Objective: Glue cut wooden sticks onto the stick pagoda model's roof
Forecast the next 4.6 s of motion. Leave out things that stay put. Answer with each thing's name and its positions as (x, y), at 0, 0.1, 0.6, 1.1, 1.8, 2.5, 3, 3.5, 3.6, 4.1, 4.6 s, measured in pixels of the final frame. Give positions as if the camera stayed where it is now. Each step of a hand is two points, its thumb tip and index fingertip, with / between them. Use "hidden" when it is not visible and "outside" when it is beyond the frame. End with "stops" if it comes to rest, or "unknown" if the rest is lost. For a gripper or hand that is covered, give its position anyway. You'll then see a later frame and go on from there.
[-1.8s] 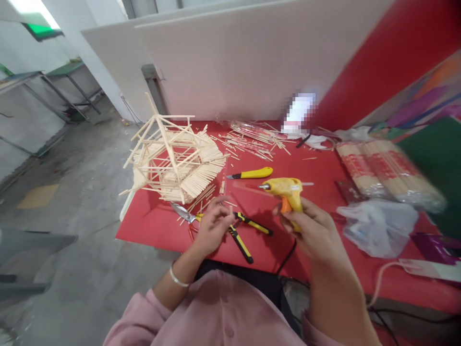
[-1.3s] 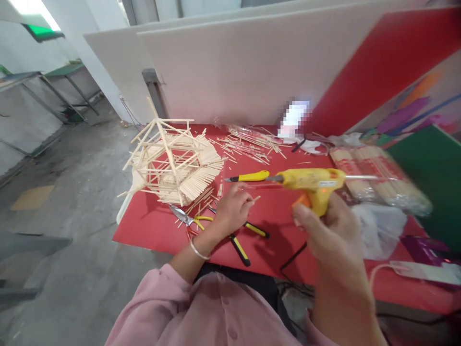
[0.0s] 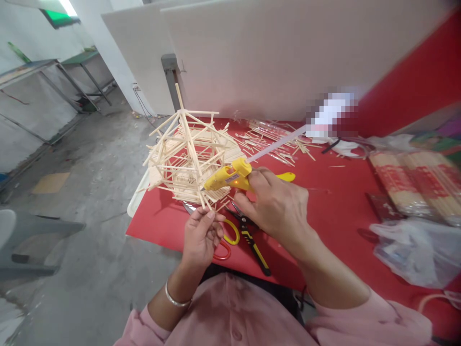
yellow hot glue gun: (235, 174) (235, 175) (235, 175) (239, 179) (249, 186) (266, 189) (296, 204) (322, 217) stops
left hand: (215, 211)/(208, 214) (214, 211)/(208, 213) (213, 211)/(207, 214) (214, 211)/(210, 217) (215, 209)/(211, 215) (214, 208)/(212, 215) (214, 208)/(212, 215) (218, 211)/(213, 218) (216, 212)/(212, 220) (213, 213)/(211, 226) (216, 210)/(211, 220)
right hand: (241, 187)/(246, 175) (242, 187)/(246, 174) (242, 187)/(247, 177) (247, 190)/(252, 182) (256, 196)/(260, 186) (269, 202)/(279, 194) unknown

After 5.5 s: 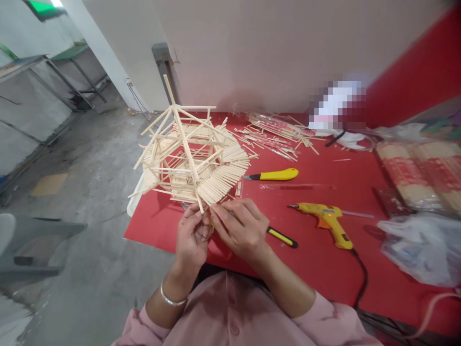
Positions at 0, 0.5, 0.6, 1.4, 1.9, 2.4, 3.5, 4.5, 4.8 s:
left hand: (203, 211)/(202, 212) (194, 214)/(185, 204) (197, 214)/(187, 199) (202, 214)/(197, 192) (200, 216)/(191, 192) (198, 228)/(198, 223) (229, 245)/(230, 236) (184, 236)/(184, 233) (189, 240)/(191, 238)
right hand: (216, 215)/(211, 207) (215, 211)/(214, 205) (215, 210)/(214, 205) (215, 211)/(215, 203) (222, 219)/(225, 215) (249, 255)/(248, 261) (250, 272)/(243, 270) (237, 211)/(236, 210) (224, 195)/(224, 194)

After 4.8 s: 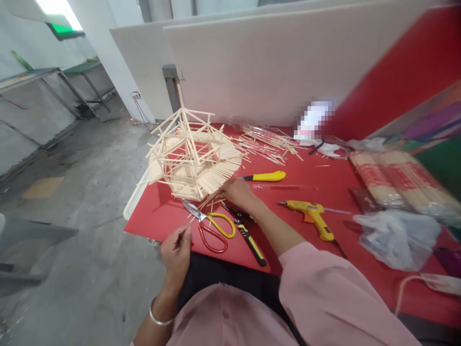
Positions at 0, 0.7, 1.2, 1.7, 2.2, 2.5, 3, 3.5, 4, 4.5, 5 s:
short cut wooden stick: hidden hidden (230, 226) (223, 231) (221, 230) (212, 231) (203, 192) (204, 191) (204, 191) (223, 226) (212, 220)
left hand: (188, 230)/(190, 229) (203, 233)/(205, 231) (225, 228)/(226, 227) (220, 224)/(223, 224) (215, 228)/(220, 224) (203, 224)/(209, 223) (196, 199)/(195, 189) (197, 194)/(201, 184) (198, 194)/(199, 183) (215, 231)/(224, 222) (215, 224)/(214, 221)
right hand: (221, 193)/(221, 193) (226, 195)/(226, 197) (240, 223)/(235, 225) (227, 236)/(224, 230) (233, 234)/(228, 231) (227, 234)/(220, 233) (214, 202)/(208, 194) (213, 198)/(208, 193) (211, 198)/(207, 192) (228, 231)/(226, 227) (308, 213)/(311, 211)

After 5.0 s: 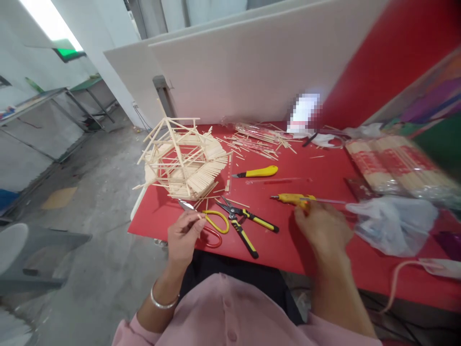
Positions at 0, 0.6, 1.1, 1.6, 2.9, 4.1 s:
yellow hot glue gun: (301, 201) (307, 196) (231, 168) (216, 164) (214, 165) (222, 170)
short cut wooden stick: (201, 216) (189, 214) (182, 215) (186, 211) (185, 211) (189, 211)
left hand: (204, 219)/(204, 217) (190, 216)/(188, 212) (183, 214)/(184, 212) (186, 213)/(188, 211) (185, 213)/(187, 210) (189, 212)/(191, 208)
right hand: (298, 206)/(303, 204) (306, 205)/(304, 206) (231, 180)/(243, 168) (221, 175)/(226, 158) (222, 174)/(224, 159) (232, 178)/(232, 165)

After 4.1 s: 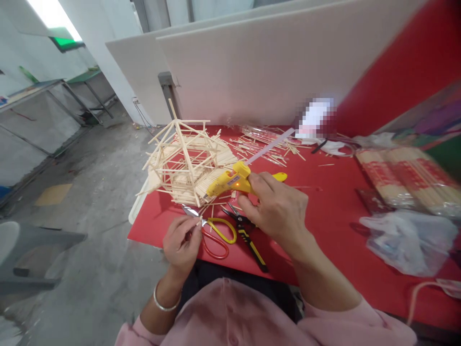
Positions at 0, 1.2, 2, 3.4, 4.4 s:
yellow hot glue gun: (234, 179) (313, 203) (320, 217) stops
short cut wooden stick: (197, 222) (198, 225) (207, 222) (200, 199) (200, 196)
left hand: (197, 224)/(199, 220) (196, 228)/(198, 224) (199, 235)/(209, 224) (191, 207)/(191, 212) (193, 209)/(191, 203)
right hand: (246, 189)/(246, 174) (302, 215)/(311, 211) (219, 227)/(215, 224) (208, 203)/(208, 200) (207, 202)/(209, 196)

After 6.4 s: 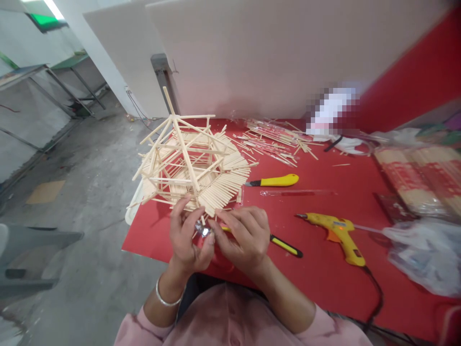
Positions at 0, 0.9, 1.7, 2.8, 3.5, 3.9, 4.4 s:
scissors with red and yellow handles: (210, 235) (210, 235) (210, 235) (210, 235) (210, 235) (212, 240) (228, 269)
short cut wooden stick: hidden hidden hidden (239, 200) (207, 245) (191, 242) (195, 248)
right hand: (214, 219)/(217, 213) (231, 228)/(232, 220) (255, 241)/(254, 239) (240, 201)/(242, 204) (228, 255)/(217, 236) (223, 250)/(216, 227) (224, 281)/(226, 251)

